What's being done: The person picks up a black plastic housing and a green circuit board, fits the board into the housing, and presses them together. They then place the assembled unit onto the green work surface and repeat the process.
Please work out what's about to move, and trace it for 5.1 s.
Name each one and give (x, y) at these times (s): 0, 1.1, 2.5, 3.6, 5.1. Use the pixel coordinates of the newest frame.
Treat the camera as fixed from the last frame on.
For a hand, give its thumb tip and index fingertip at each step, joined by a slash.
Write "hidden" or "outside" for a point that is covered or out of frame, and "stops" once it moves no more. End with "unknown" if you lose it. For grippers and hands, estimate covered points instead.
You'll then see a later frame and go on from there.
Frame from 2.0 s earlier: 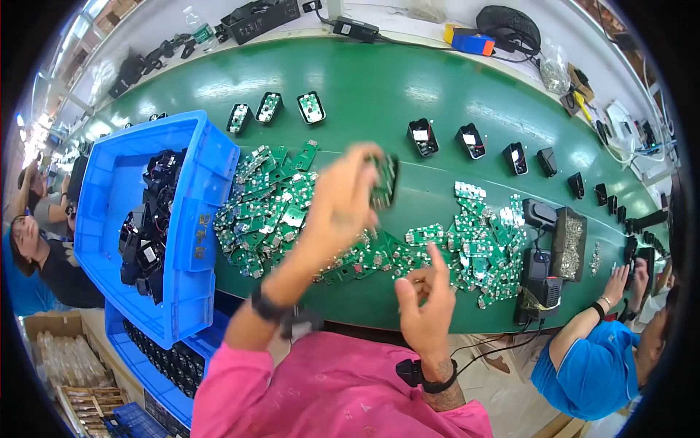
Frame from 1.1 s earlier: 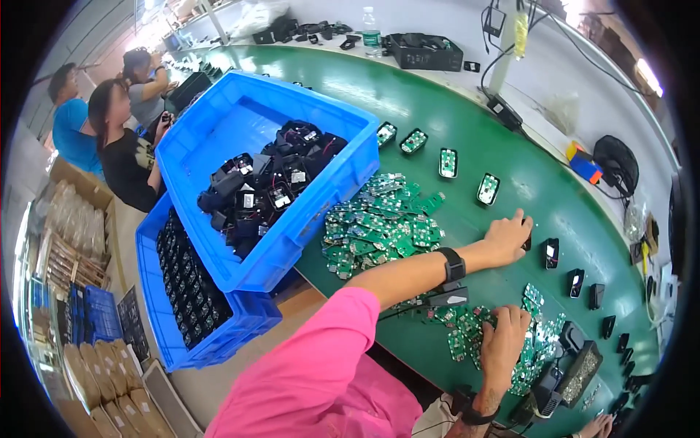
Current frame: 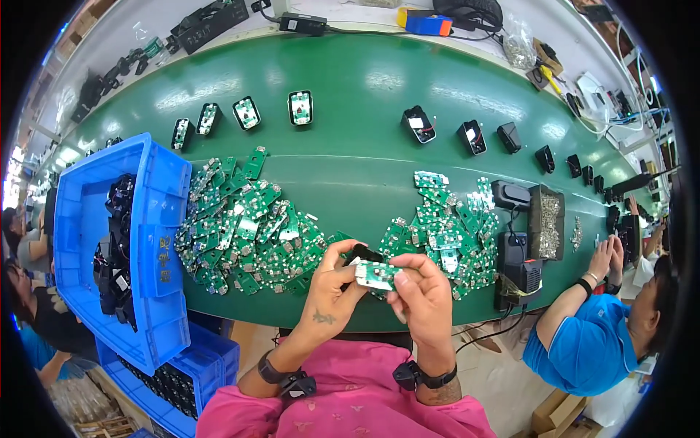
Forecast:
black plastic housing: (364, 258) (381, 271) (365, 272) (351, 297) (371, 272)
green circuit board: (377, 275) (371, 284) hidden (371, 305) (373, 276)
left hand: (370, 283)/(378, 273) (371, 291)/(375, 250) (368, 295)/(378, 263) (363, 317)/(375, 283) (361, 273)/(368, 250)
right hand: (398, 274)/(393, 261) (380, 286)/(375, 276) (382, 296)/(389, 297) (393, 293)/(390, 300) (378, 277)/(386, 244)

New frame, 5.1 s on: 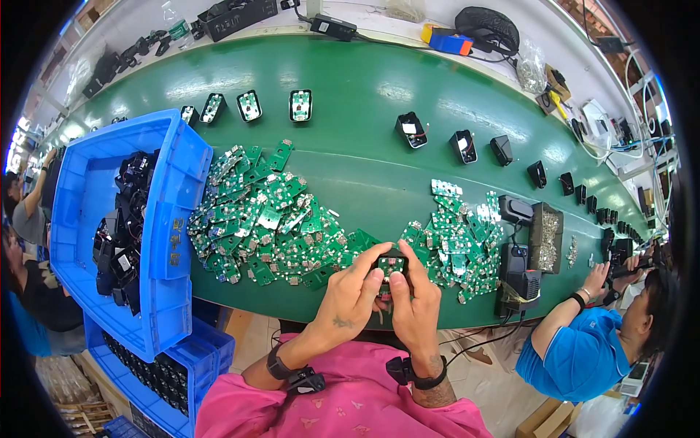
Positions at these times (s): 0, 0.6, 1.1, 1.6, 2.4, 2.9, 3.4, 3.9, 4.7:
black plastic housing: (392, 268) (400, 275) (387, 275) (388, 266) (323, 104) stops
black plastic housing: (411, 130) (411, 130) (411, 130) (411, 130) (411, 130) (421, 138) (376, 257) (370, 262) (368, 266)
green circuit board: (389, 274) (387, 273) (385, 272) (384, 263) (323, 104) stops
green circuit board: hidden hidden hidden hidden hidden hidden (382, 299) (407, 282) (370, 286)
left hand: (379, 270)/(386, 249) (388, 286)/(392, 267) (371, 257)/(375, 266) (398, 276)/(397, 250) (391, 154)/(369, 94) (416, 161)/(407, 116) (371, 289)/(386, 262) (379, 291)/(383, 279) (382, 305)/(358, 240)
right hand: (395, 274)/(403, 244) (397, 287)/(404, 259) (367, 301)/(399, 254) (380, 291)/(407, 253) (405, 254)/(423, 226) (413, 239)/(428, 209) (382, 298)/(380, 271) (422, 285)/(419, 266) (384, 289)/(387, 264)

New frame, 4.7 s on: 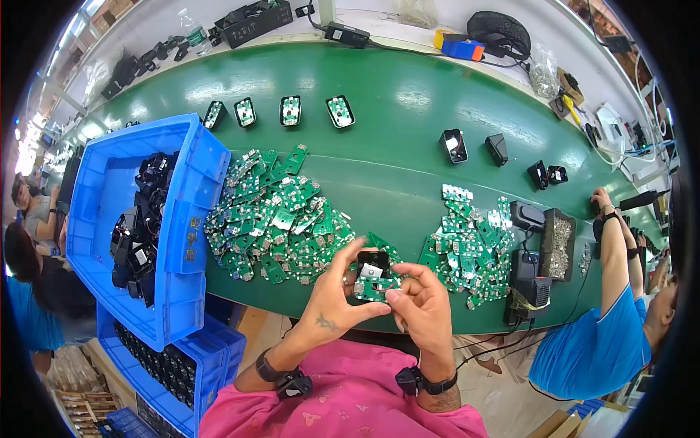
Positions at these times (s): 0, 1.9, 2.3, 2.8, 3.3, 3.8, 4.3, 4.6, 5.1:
black plastic housing: (373, 267) (382, 269) (386, 267) (384, 283) (414, 268) (381, 270) (388, 268) (399, 280) (381, 132)
green circuit board: (377, 288) hidden (392, 277) (412, 282) (424, 277) (380, 276) (386, 272) (385, 213) (380, 130)
left hand: (388, 307)/(367, 243) (368, 292)/(378, 254) (381, 292)/(390, 242) (383, 300)/(398, 266) (392, 284)/(408, 251) (375, 274)/(377, 250) (377, 269)/(382, 248) (388, 291)/(391, 269) (373, 125)/(375, 117)
right hand: (391, 291)/(395, 268) (385, 292)/(385, 294) (402, 272)/(404, 271) (414, 270)/(416, 290) (415, 290)/(415, 300) (390, 281)/(397, 287) (393, 273)/(398, 247) (398, 290)/(409, 269) (379, 296)/(388, 271)

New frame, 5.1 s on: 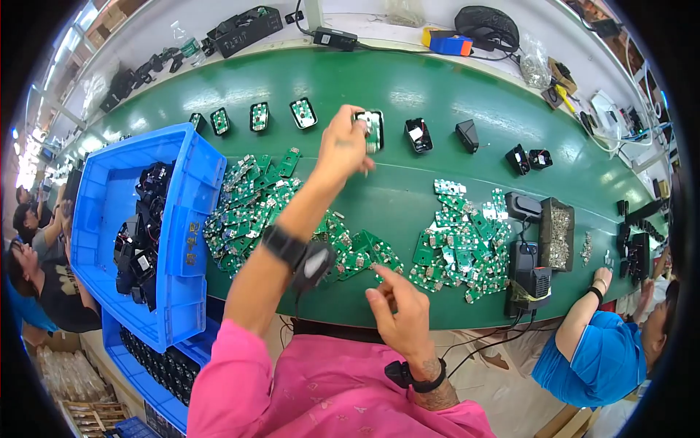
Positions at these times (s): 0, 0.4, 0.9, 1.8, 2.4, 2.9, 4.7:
black plastic housing: (371, 131) (354, 116) (334, 119) stops
black plastic housing: (418, 136) (418, 136) (428, 135) (393, 256) (400, 260) (394, 271) (382, 268)
green circuit board: (370, 130) (353, 114) (334, 118) stops
left hand: (361, 125)/(363, 117) (367, 112)/(349, 95) (420, 155)/(402, 118) (389, 284)/(406, 269) (394, 293)/(390, 246) (385, 293)/(390, 257) (378, 294)/(377, 253)
right hand: (375, 292)/(381, 267) (392, 296)/(401, 282) (392, 272)/(401, 262) (413, 273)/(418, 259) (401, 278)/(410, 270) (399, 281)/(394, 273) (395, 284)/(399, 286)

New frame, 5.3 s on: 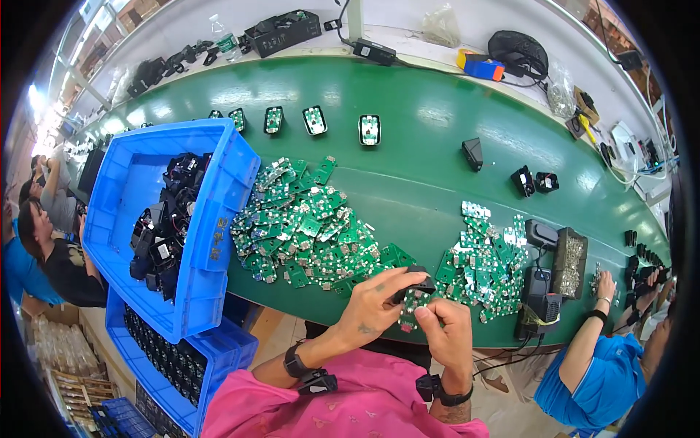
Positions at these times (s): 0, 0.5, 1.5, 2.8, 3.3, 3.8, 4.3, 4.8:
black plastic housing: (413, 285) (418, 282) (409, 231) (395, 128) stops
black plastic housing: (471, 153) (471, 153) (471, 153) (442, 141) (406, 220) (386, 273) (387, 285) (386, 277)
green circuit board: (413, 307) (415, 292) (402, 230) (395, 127) stops
green circuit board: hidden hidden hidden (404, 296) (442, 302) (431, 310) (415, 297) (399, 292)
left hand: (407, 303)/(419, 272) (397, 298)/(410, 266) (392, 222)/(400, 227) (454, 159)/(450, 126) (427, 244)/(425, 236) (393, 291)/(406, 281) (391, 303)/(407, 290) (390, 303)/(401, 272)
right hand: (417, 311)/(423, 319) (418, 295)/(424, 306) (416, 294)/(428, 264) (400, 312)/(413, 302) (442, 299)/(450, 276) (431, 313)/(448, 297) (428, 296)/(432, 273) (407, 293)/(414, 276)

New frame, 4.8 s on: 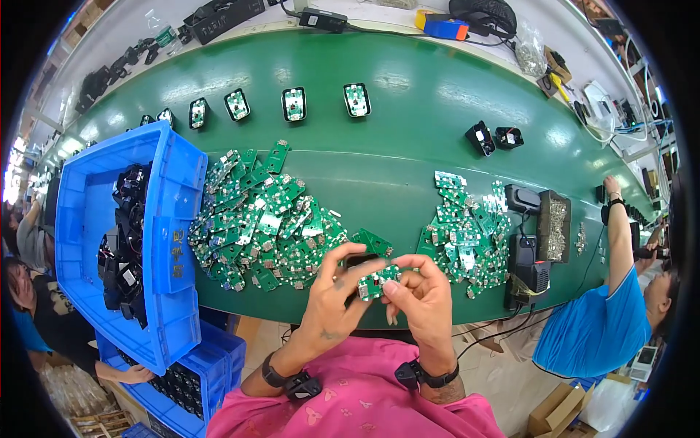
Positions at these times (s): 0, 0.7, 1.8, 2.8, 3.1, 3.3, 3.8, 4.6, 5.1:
black plastic housing: (362, 264) (375, 270) (372, 267) (384, 265) (389, 263) (398, 266) (389, 269) (408, 281) (403, 282)
green circuit board: (378, 283) (372, 281) (381, 280) (371, 285) (378, 296) (390, 291) (384, 274) stops
left hand: (370, 295)/(378, 261) (371, 292)/(374, 255) (367, 293)/(384, 259) (363, 294)/(375, 255) (365, 286)/(391, 259) (370, 282)/(397, 253) (376, 281)/(380, 250) (391, 289)/(388, 272) (384, 262)/(384, 279)
right hand: (387, 283)/(392, 262) (384, 287)/(382, 280) (385, 295)/(388, 293) (373, 293)/(372, 294) (385, 298)/(388, 301) (390, 296)/(395, 302) (392, 278)/(403, 294) (399, 284)/(408, 259) (376, 301)/(408, 252)

